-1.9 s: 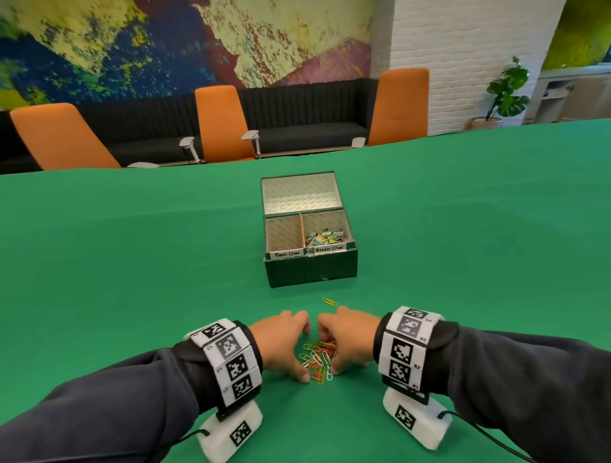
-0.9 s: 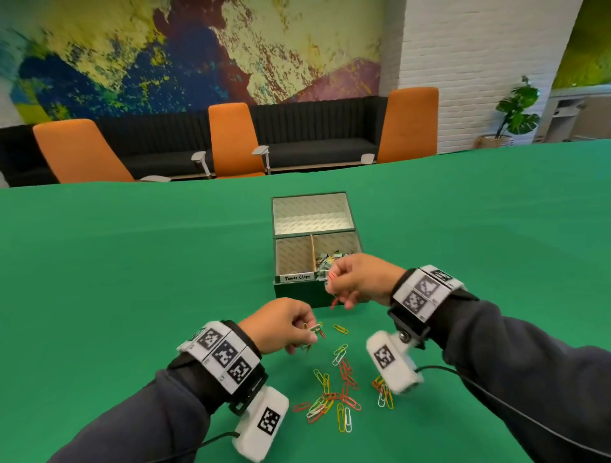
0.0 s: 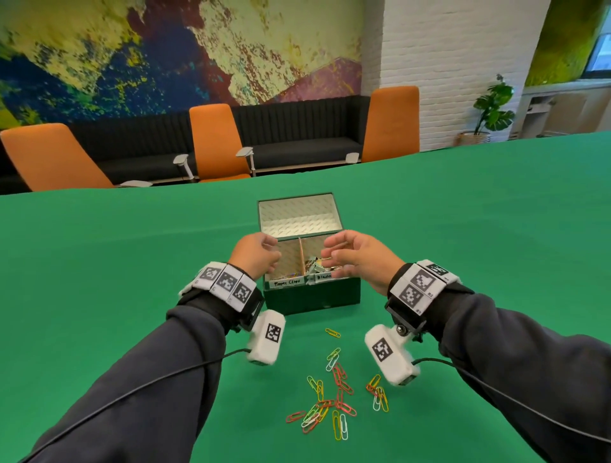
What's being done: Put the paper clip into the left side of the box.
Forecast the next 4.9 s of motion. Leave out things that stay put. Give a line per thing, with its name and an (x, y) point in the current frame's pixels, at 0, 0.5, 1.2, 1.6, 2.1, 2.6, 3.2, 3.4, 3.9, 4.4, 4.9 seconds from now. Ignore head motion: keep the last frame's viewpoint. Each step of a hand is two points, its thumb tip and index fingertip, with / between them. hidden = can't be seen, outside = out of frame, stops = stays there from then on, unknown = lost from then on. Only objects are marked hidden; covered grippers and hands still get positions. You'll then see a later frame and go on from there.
left hand: (276, 253)/(277, 244) (275, 280)/(278, 273) (271, 270)/(275, 248) (272, 270)/(274, 248) (271, 271)/(274, 247) (271, 271)/(274, 247) (273, 270)/(275, 247) (272, 272)/(273, 248) (271, 274)/(271, 250) (252, 273)/(250, 273) (305, 362)/(314, 338)
right hand: (331, 256)/(326, 248) (333, 266)/(324, 267) (341, 242)/(337, 235) (329, 276)/(326, 274) (315, 276)/(314, 282) (314, 278)/(316, 284) (317, 277)/(322, 286) (318, 278)/(323, 285) (314, 260)/(318, 262) (306, 254)/(306, 261) (357, 373)/(325, 364)

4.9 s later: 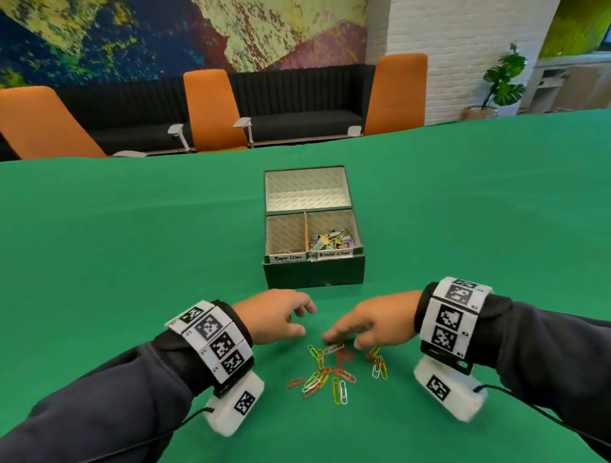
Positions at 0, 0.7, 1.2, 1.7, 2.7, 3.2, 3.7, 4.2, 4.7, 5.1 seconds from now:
pile of colored paper clips: (332, 374) (307, 380) (304, 380) (325, 383) (325, 383) (325, 383) (320, 387) (334, 392) stops
left hand: (306, 331)/(315, 309) (309, 370)/(321, 361) (291, 388)/(304, 359) (293, 351)/(298, 343) (259, 244)/(265, 236) (302, 383)/(308, 350) (296, 395)/(304, 361) (307, 348)/(311, 350) (267, 227)/(269, 221) (261, 272)/(267, 269)
right hand: (358, 342)/(326, 334) (340, 387)/(339, 341) (350, 365)/(329, 359) (363, 343)/(350, 352) (299, 232)/(289, 228) (357, 331)/(369, 333) (360, 330)/(351, 331) (351, 363)/(361, 364) (321, 303)/(329, 305) (287, 220)/(278, 213)

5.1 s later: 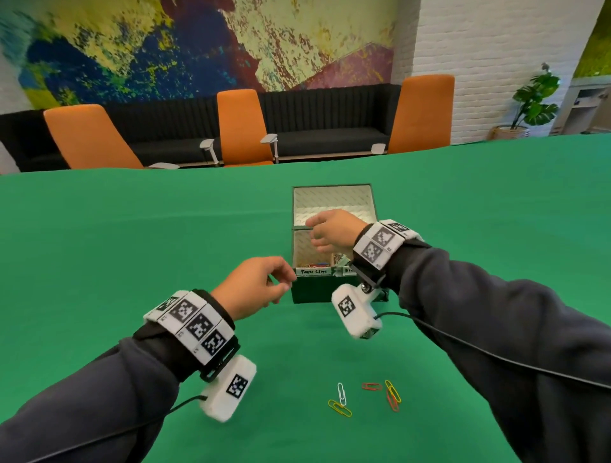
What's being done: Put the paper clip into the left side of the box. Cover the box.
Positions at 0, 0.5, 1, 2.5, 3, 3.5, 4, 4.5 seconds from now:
pile of colored paper clips: (364, 397) (375, 397) (351, 391) (327, 344) (299, 265) (316, 264) (313, 270) (312, 274)
left hand: (288, 284)/(295, 282) (349, 405)/(355, 380) (331, 378)/(337, 371) (318, 310)/(344, 324) (301, 246)/(312, 249) (307, 257)/(285, 228) (298, 277)/(291, 239) (296, 280)/(287, 242)
right hand: (315, 235)/(306, 228) (386, 407)/(410, 389) (391, 357)/(392, 358) (338, 303)/(338, 300) (357, 246)/(355, 247) (378, 271)/(374, 274) (379, 283)/(362, 270) (378, 285)/(363, 268)

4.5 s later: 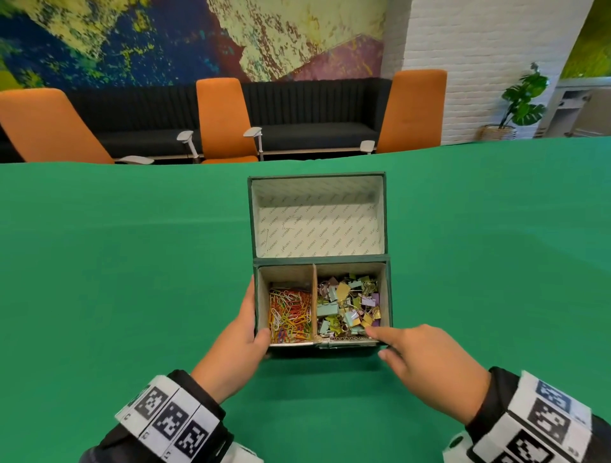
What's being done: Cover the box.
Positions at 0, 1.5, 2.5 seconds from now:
dark green box with hinged lid: (322, 284) (322, 289) (323, 297)
pile of colored paper clips: (290, 315) (292, 303) hidden
left hand: (270, 324)/(259, 273) (258, 244)/(261, 250) (266, 280)/(288, 274)
right hand: (374, 336)/(355, 309) (382, 239)/(381, 239) (394, 270)/(380, 267)

